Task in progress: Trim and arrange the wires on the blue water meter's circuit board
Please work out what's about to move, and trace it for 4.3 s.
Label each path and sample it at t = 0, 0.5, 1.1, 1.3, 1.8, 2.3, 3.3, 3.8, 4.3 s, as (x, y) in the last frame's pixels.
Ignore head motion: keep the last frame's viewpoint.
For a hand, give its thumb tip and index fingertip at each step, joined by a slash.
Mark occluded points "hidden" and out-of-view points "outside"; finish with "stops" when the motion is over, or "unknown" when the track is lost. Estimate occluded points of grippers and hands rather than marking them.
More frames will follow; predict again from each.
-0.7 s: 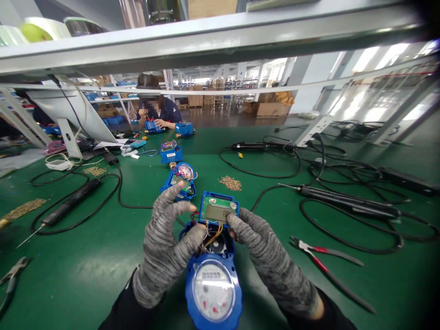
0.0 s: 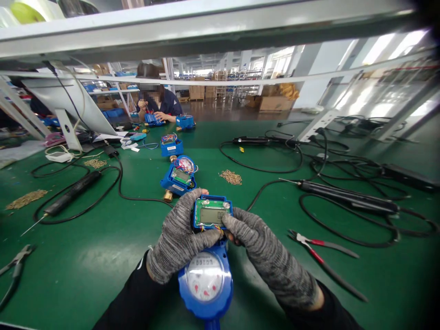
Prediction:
blue display module with green circuit board: (212, 214) (208, 213) (211, 213) (211, 217) (206, 212) (202, 218) (198, 213) stops
red-handled wire cutters: (316, 249) (316, 249) (316, 249) (316, 249) (321, 253) (295, 230) (220, 230) (227, 213) (249, 244)
left hand: (217, 232)/(205, 193) (215, 228)/(199, 196) (212, 230)/(202, 197) (213, 232)/(203, 200) (209, 228)/(199, 195) (204, 235)/(197, 194) (204, 225)/(184, 195) (204, 234)/(191, 199) (203, 232)/(191, 200)
right hand: (227, 216)/(213, 212) (227, 213)/(226, 206) (226, 223)/(222, 208) (267, 240)/(260, 215) (339, 265)/(320, 247) (298, 233)/(285, 207) (220, 232)/(219, 219) (221, 220)/(219, 219) (246, 247)/(245, 232)

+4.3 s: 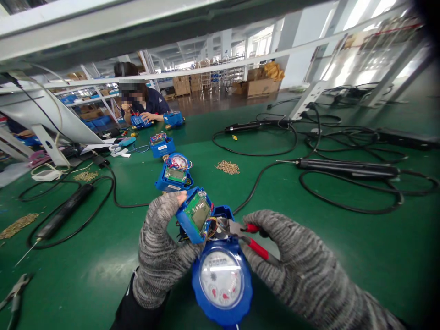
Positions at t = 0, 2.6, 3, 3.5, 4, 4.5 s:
blue display module with green circuit board: (196, 214) (201, 220) (201, 221) (203, 220) (200, 211) (199, 206)
red-handled wire cutters: (253, 238) (247, 229) (249, 231) (256, 192) (237, 190) (237, 195)
blue water meter with round dial: (221, 273) (221, 273) (221, 273) (221, 273) (215, 272) (205, 270)
left hand: (203, 232)/(183, 200) (206, 243)/(209, 227) (209, 235)/(200, 212) (211, 231)/(190, 203) (192, 225)/(184, 187) (195, 223)/(183, 189)
right hand: (251, 240)/(248, 224) (247, 203)/(242, 201) (242, 251)/(241, 240) (240, 211)/(232, 205) (222, 209)/(224, 217) (220, 207)/(217, 213)

